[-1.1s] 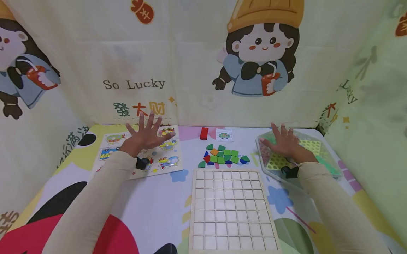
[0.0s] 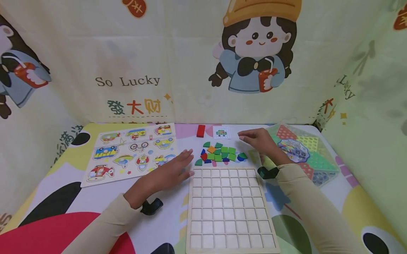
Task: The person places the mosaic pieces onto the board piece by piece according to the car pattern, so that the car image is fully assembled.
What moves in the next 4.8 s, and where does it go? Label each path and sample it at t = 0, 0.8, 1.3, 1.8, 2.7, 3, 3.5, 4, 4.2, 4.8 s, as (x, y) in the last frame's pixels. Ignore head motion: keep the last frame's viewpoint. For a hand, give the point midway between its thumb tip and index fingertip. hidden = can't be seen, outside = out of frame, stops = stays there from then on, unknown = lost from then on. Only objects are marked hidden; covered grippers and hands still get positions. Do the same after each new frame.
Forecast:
dark green quarter-circle tile: (219, 145) (219, 145) (218, 145) (217, 145) (219, 143) (224, 140) (226, 140) (221, 148) (219, 151) (217, 165)
left hand: (193, 167) (197, 196) unknown
right hand: (241, 137) (224, 141) (218, 144) (215, 145) (218, 144) (223, 140) (225, 141) (220, 148) (219, 152) (216, 167)

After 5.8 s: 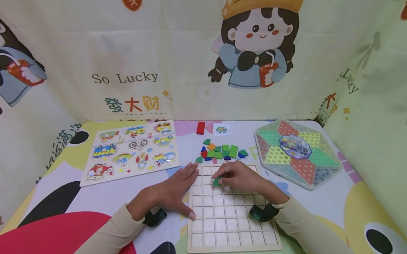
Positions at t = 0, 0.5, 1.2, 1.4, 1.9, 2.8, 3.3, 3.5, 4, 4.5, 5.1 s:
dark green quarter-circle tile: (216, 182) (216, 187) (215, 190) (215, 191) stops
right hand: (216, 182) (216, 188) (215, 192) (215, 192) (215, 190) (216, 191) (220, 177) (223, 171) (232, 156) (236, 147) (235, 146)

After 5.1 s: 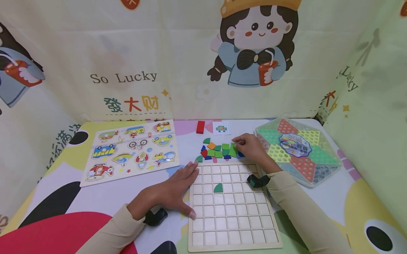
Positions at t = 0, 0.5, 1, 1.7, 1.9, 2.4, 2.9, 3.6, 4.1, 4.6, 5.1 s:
light green square tile: (233, 146) (233, 146) (233, 147) (232, 147) (232, 148) (232, 152) (232, 160) (229, 174) (228, 182) (228, 186) (228, 188)
right hand: (235, 145) (232, 146) (231, 147) (232, 144) (232, 145) (232, 150) (232, 157) (228, 171) (227, 181) (226, 185) (225, 187)

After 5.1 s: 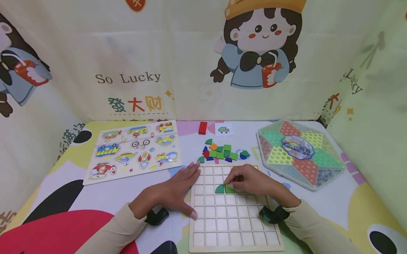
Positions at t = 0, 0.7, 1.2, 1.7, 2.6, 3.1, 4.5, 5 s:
right hand: (227, 188) (227, 188) (227, 188) (229, 180) (246, 155) (246, 155) (248, 154) (250, 158)

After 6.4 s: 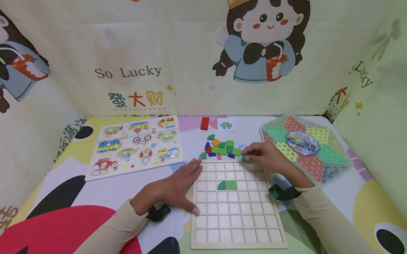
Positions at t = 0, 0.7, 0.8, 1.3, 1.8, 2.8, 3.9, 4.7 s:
dark green quarter-circle tile: (245, 158) (240, 176) (240, 178) (242, 184) stops
right hand: (245, 157) (239, 174) (239, 175) (240, 184) (240, 185) (238, 178) (236, 148) (227, 150)

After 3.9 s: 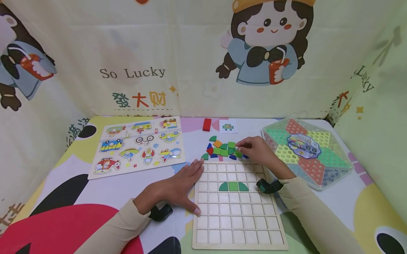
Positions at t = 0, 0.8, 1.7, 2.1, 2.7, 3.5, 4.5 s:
dark green quarter-circle tile: (231, 151) (229, 150) (230, 150) (232, 147) (234, 146) (229, 150) (217, 174)
right hand: (238, 149) (229, 151) (230, 152) (231, 147) (232, 145) (228, 148) (216, 175)

